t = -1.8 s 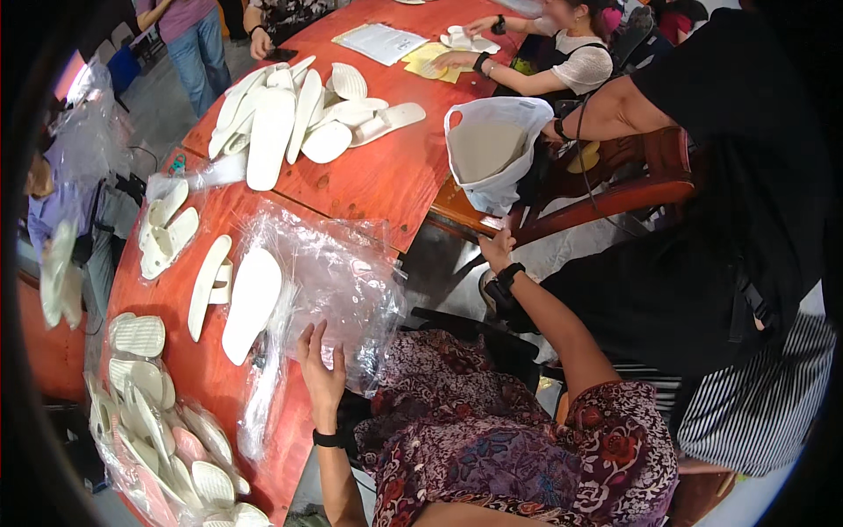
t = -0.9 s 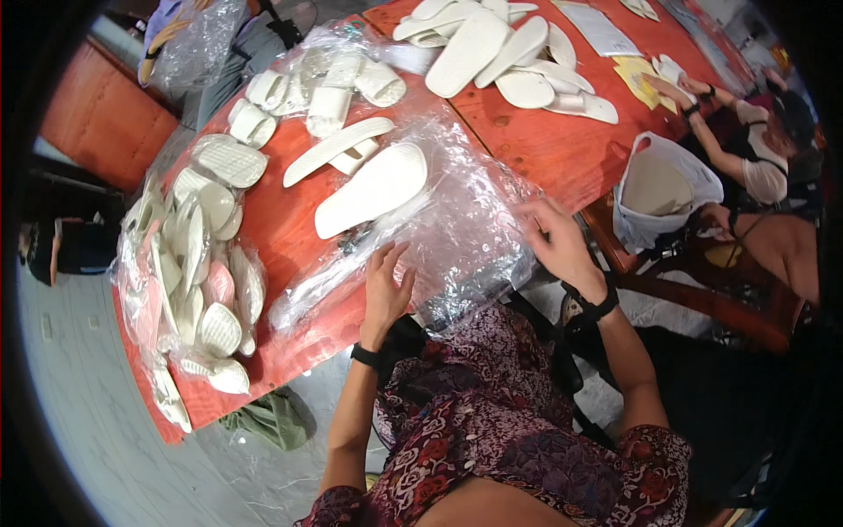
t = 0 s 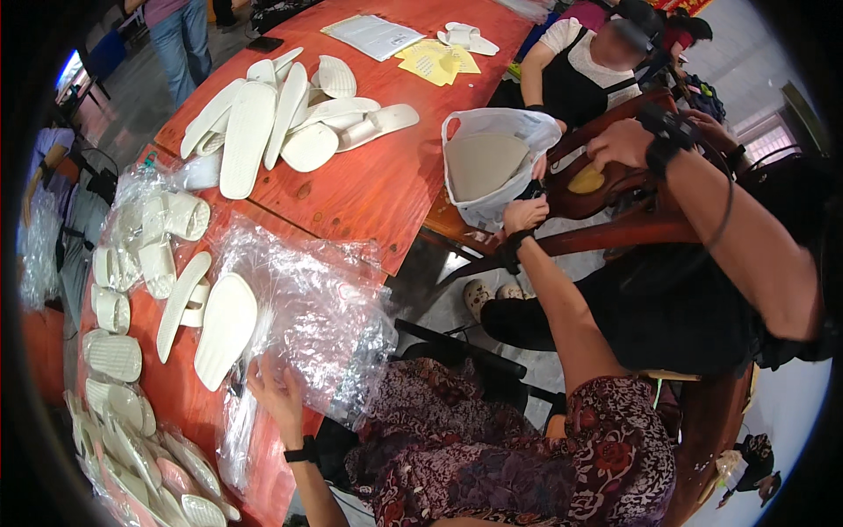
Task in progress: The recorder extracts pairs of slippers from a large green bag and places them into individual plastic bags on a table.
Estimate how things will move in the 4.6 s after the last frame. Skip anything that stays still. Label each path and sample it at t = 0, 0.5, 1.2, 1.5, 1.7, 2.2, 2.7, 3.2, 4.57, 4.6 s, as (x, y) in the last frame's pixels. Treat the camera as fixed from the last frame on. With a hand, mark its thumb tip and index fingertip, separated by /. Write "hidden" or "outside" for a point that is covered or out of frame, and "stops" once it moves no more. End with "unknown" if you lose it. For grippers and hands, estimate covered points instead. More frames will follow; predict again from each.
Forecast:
white slipper: (183, 306) (183, 306) (183, 306) (183, 306) (183, 306) (183, 306) (183, 306) (183, 306) (203, 278) (203, 278)
white slipper: (225, 329) (225, 329) (225, 329) (225, 329) (225, 329) (225, 329) (225, 329) (225, 329) (236, 310) (235, 311)
black pouch: (532, 192) (537, 192) (529, 189) (516, 198) (507, 197) (468, 218) (472, 219) (491, 211) hidden hidden
right hand: (524, 202)/(544, 196) (515, 207)/(531, 200) (520, 213)/(527, 207) (500, 229)/(513, 219) (495, 225)/(508, 216) (484, 236)/(482, 230) (490, 245)/(496, 222) (513, 227)/(512, 215) (242, 230)/(219, 232) (243, 229)/(220, 230)

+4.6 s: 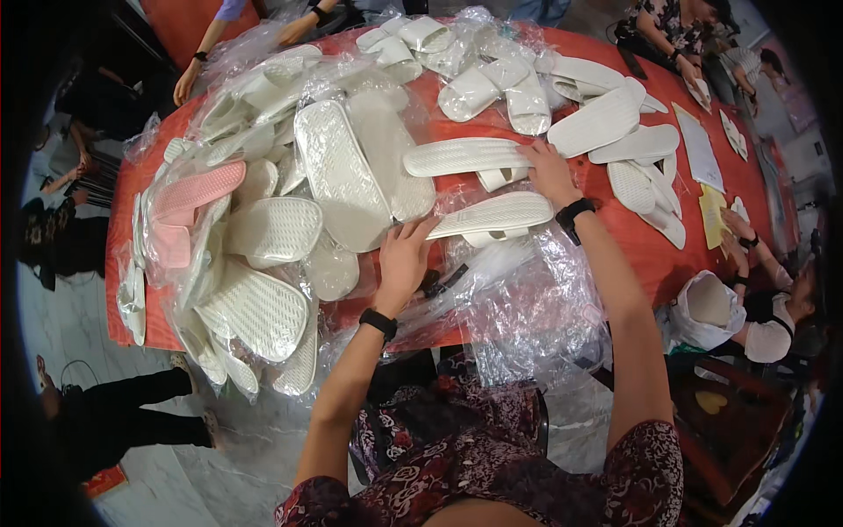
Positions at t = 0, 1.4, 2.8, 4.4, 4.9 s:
white slipper: (472, 157) (521, 285) (526, 278) (657, 212) (673, 239)
white slipper: (490, 215) (459, 284) (463, 276) (616, 220) (640, 260)
left hand: (427, 242)/(435, 217) (443, 323)/(440, 321) (490, 312)/(485, 308) (482, 320)/(477, 280) (480, 308)/(472, 262)
right hand: (533, 168)/(517, 147) (522, 207)/(523, 200) (490, 320)/(498, 315) (645, 233)/(647, 235) (660, 251)/(667, 249)

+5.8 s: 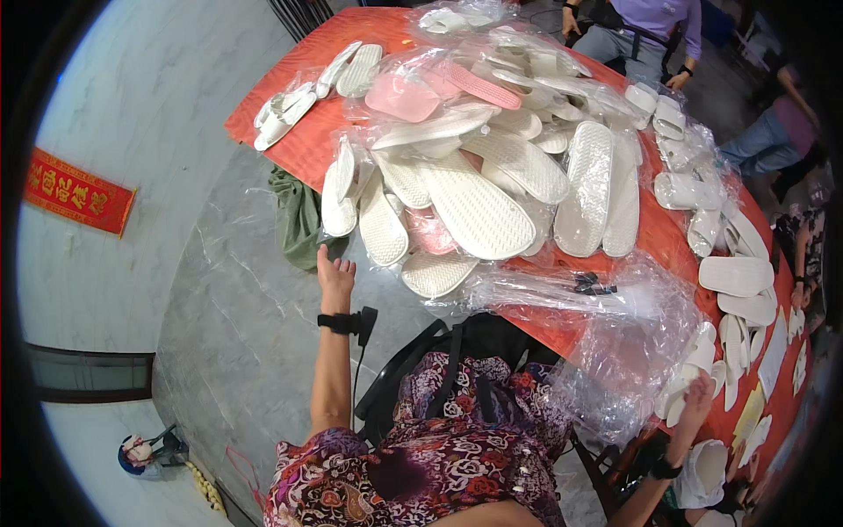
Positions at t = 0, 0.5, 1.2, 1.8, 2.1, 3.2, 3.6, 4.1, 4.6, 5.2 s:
white slipper: (474, 204) (474, 204) (474, 204) (556, 276) (590, 330) (595, 269) (590, 272) (619, 265) (631, 243) (614, 280)
white slipper: (519, 161) (519, 161) (516, 164) (583, 212) (627, 273) (595, 327) (595, 327) (621, 315) (644, 328) (644, 328)
clear plastic bag: (497, 183) (497, 183) (493, 185) (570, 243) (606, 297) (589, 292) (610, 289) (629, 270) (668, 221) (530, 100)
bagged pair of white slippers: (360, 204) (370, 192) (360, 181) (407, 188) stops
left hand: (322, 241)/(324, 247) (349, 198)/(356, 191) (352, 188)/(347, 184) (499, 312)/(536, 251) (556, 304)/(587, 276) (581, 239)/(572, 201) (634, 240)/(651, 211) (664, 214)/(670, 215) (662, 132)/(666, 131) (434, 39)/(438, 44)
right hand: (695, 392)/(700, 381) (455, 303)/(459, 296) (545, 186)/(536, 185) (612, 271)/(599, 258) (652, 340)/(640, 320) (638, 281)/(643, 281) (652, 268)/(650, 267) (640, 311)/(650, 293) (610, 326)/(618, 315) (586, 315)/(603, 311)

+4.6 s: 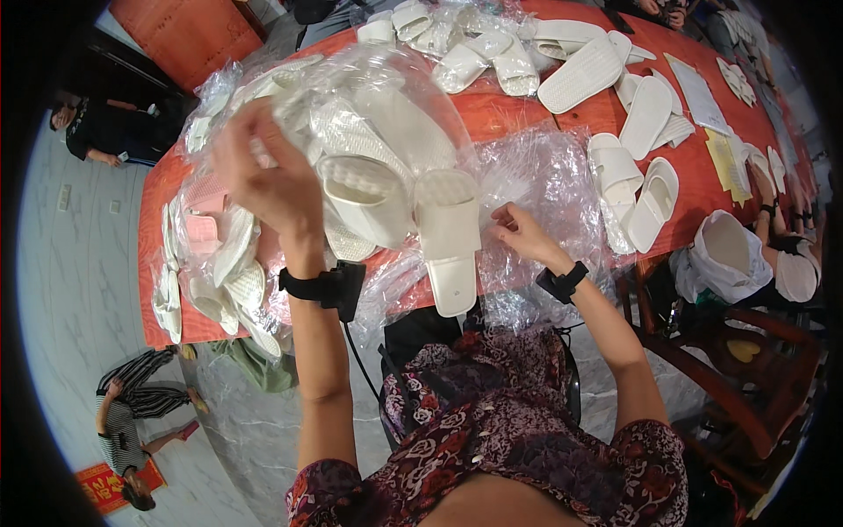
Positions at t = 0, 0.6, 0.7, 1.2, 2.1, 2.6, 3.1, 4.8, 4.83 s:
white slipper: (366, 200) (451, 202) (450, 192) (412, 178) stops
clear plastic bag: (375, 145) (229, 181) (237, 186) (289, 248) (554, 235) (572, 231) (539, 222) (555, 250) (555, 250)
left hand: (267, 114)/(270, 107) (127, 257)/(135, 250) (132, 259)/(139, 252) (247, 194)/(251, 185) (504, 233)/(499, 194) (493, 209)/(491, 192) (475, 191)/(474, 179) (424, 472)/(436, 455) (423, 471)/(435, 454)
right hand: (489, 236)/(490, 219) (452, 255)/(467, 234) (457, 241)/(473, 221) (512, 252)/(502, 204) (618, 231)/(617, 233) (652, 246)/(653, 243) (609, 194)/(610, 188) (567, 422)/(557, 405) (568, 421)/(558, 406)

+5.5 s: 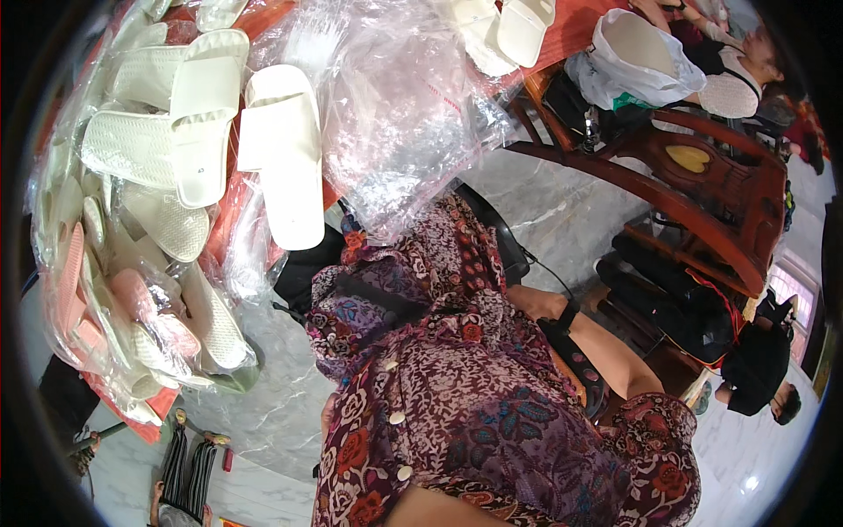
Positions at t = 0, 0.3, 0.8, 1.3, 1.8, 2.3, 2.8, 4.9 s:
white slipper: (205, 116) (205, 116) (205, 116) (205, 116) (211, 108) (214, 148) (248, 201) (276, 197)
white slipper: (283, 154) (283, 154) (283, 154) (283, 154) (286, 152) (312, 145) (312, 114) (302, 136)
left hand: (379, 393)/(382, 374) (373, 410)/(373, 393) (345, 375)/(348, 365) (235, 260)/(222, 243) (208, 172)/(179, 168) (225, 204)/(215, 199) (273, 247)/(268, 235) (254, 111)/(252, 101)
right hand: (501, 313)/(491, 306) (495, 303)/(484, 295) (501, 289)/(488, 282) (428, 267)/(415, 254) (311, 166)/(315, 107) (331, 126)/(325, 89) (339, 101)/(331, 69) (267, 89)/(265, 86)

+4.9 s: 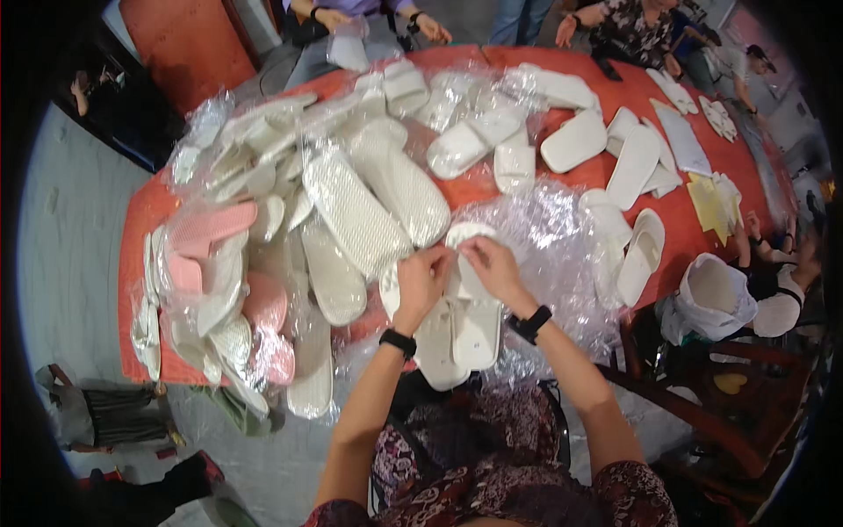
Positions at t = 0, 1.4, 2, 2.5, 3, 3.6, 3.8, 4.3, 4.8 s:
white slipper: (428, 329) (427, 322) (482, 301) (669, 220) (634, 224) (641, 238) stops
white slipper: (476, 300) (478, 284) (523, 248) (644, 271) (671, 214) (678, 237) stops
clear plastic bag: (551, 270) (551, 270) (551, 270) (551, 270) (551, 270) (551, 270) (516, 291) (526, 291) (528, 286)
bundle of clear plastic ties: (411, 348) (411, 348) (411, 348) (411, 348) (411, 348) (426, 299) (421, 290) (406, 286) (406, 286)
left hand: (446, 258)/(448, 250) (405, 321)/(393, 282) (442, 313)/(418, 278) (479, 343)/(479, 305) (467, 346)/(464, 306) (428, 311)/(426, 277) (411, 302)/(402, 266) (482, 326)/(488, 283) (493, 344)/(504, 294)
right hand: (466, 251)/(464, 247) (442, 316)/(450, 288) (510, 283)/(512, 259) (683, 219)/(682, 195) (648, 223)/(659, 211) (521, 334)/(526, 306) (518, 333)/(519, 304) (511, 329)/(508, 315) (551, 223)/(559, 211)

